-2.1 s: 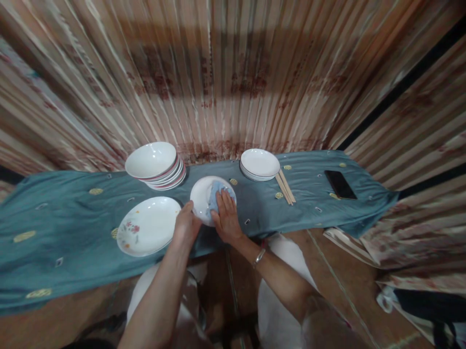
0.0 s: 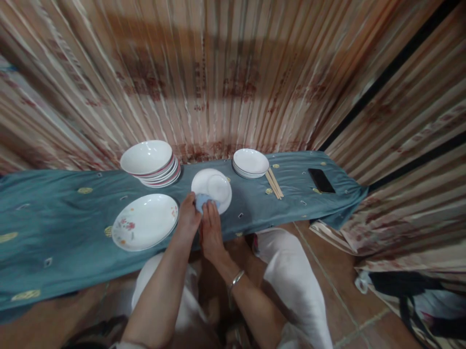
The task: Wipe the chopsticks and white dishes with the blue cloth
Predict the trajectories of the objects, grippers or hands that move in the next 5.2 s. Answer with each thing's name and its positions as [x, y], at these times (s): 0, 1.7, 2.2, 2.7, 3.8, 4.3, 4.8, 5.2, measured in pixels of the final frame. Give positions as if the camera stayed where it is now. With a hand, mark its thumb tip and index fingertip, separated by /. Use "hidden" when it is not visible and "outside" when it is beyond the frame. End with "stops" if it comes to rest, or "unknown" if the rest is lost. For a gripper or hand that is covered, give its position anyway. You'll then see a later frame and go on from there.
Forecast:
blue cloth: [204, 202] [231, 191] hidden hidden [244, 199] [238, 196] [213, 193] [215, 214]
plain white dish: [212, 192] [214, 187] [209, 182] [216, 180] [227, 202] stops
left hand: [196, 192]/[194, 195] [195, 186]/[198, 187] [194, 182]/[195, 185] [206, 185]/[207, 190] [227, 225]/[232, 224] [216, 216]/[212, 204] stops
right hand: [202, 222]/[205, 204] [236, 185]/[229, 186] unknown

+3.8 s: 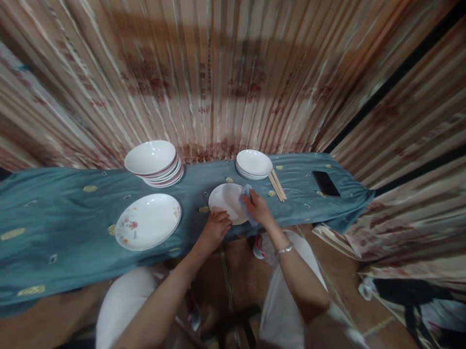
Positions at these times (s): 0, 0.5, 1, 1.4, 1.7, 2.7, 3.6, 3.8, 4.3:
blue cloth: [248, 201] [241, 198] [216, 194] [218, 215] [237, 213] [264, 217] [266, 186] [268, 186] [263, 185]
plain white dish: [229, 204] [230, 204] [232, 204] [232, 203] [231, 203] [243, 191] [254, 161] stops
left hand: [230, 226]/[235, 226] [219, 218]/[215, 206] [218, 217]/[214, 206] [217, 217]/[215, 207] [217, 215]/[213, 207] [228, 201]/[224, 196] unknown
right hand: [245, 197]/[244, 195] [245, 200]/[241, 199] [221, 197]/[216, 193] [224, 220]/[219, 220] [239, 216]/[239, 216] [260, 199]/[260, 208] [270, 169]/[263, 178] [270, 169]/[264, 177] [266, 174]/[262, 182]

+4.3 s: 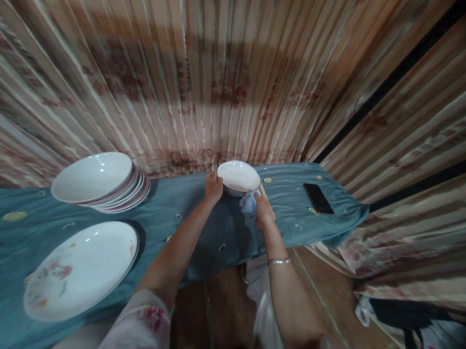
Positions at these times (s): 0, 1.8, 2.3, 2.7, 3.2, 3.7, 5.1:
blue cloth: [248, 205] [143, 283] [137, 276] [137, 279] [195, 259] [229, 234] [197, 214]
white floral plate: [82, 269] [82, 269] [85, 270] [83, 273] [148, 241] [188, 237] [211, 232]
right hand: [252, 192]/[248, 200] [136, 281]/[140, 240] [121, 263]/[131, 242] [130, 257]/[129, 262] [187, 235]/[185, 239] [227, 221]/[225, 222] [194, 226]/[190, 212]

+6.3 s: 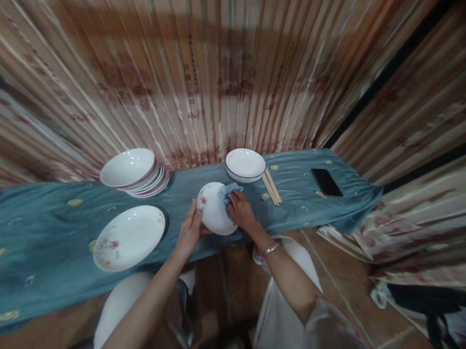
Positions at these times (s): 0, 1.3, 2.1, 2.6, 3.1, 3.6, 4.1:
blue cloth: [229, 192] [216, 192] [207, 183] [189, 192] [189, 203] [203, 220] [219, 208]
white floral plate: [218, 208] [221, 214] [219, 213] [217, 210] [210, 207] stops
left hand: [203, 208]/[196, 198] [204, 213]/[200, 201] [204, 212]/[199, 200] [199, 211]/[194, 201] [197, 212]/[196, 204] [195, 209]/[187, 198] [199, 211]/[189, 197]
right hand: [230, 204]/[226, 197] [218, 191]/[214, 185] [210, 192]/[206, 183] [199, 203]/[189, 195] [196, 217]/[187, 209] [211, 230]/[202, 229] [224, 212]/[223, 215]

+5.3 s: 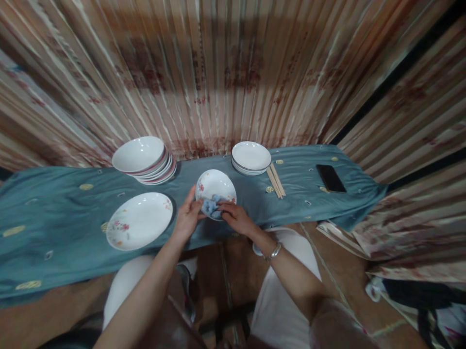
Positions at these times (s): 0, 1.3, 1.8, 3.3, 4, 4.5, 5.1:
blue cloth: [212, 207] [214, 181] [203, 192] [228, 182] [229, 198] [214, 207] [206, 197]
right hand: [223, 214]/[214, 215] [212, 191]/[209, 181] [206, 206]/[199, 204] [226, 193]/[223, 184] [231, 207]/[226, 208] [224, 217]/[218, 222] [212, 208]/[202, 203]

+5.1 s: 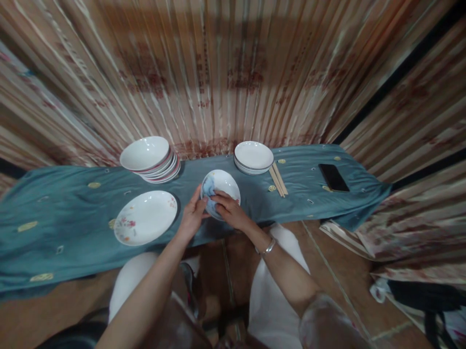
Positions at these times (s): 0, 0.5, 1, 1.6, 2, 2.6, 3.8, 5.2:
blue cloth: [210, 195] [216, 182] [227, 189] [203, 183] [204, 170] [229, 180] [220, 211] [223, 216]
white floral plate: [221, 195] [221, 195] [220, 196] [220, 195] [221, 197] [219, 194] [209, 183] [214, 184]
left hand: [209, 197]/[201, 185] [209, 198]/[201, 186] [209, 198]/[201, 186] [211, 200]/[210, 192] [211, 200]/[204, 185] [207, 197]/[199, 184] [200, 192]/[187, 179] [208, 199]/[203, 195]
right hand: [215, 206]/[206, 200] [221, 197]/[213, 187] [227, 201]/[223, 191] [210, 199]/[201, 189] [212, 177]/[206, 175] [231, 177]/[230, 176] [223, 199]/[225, 207] [225, 203]/[226, 209]

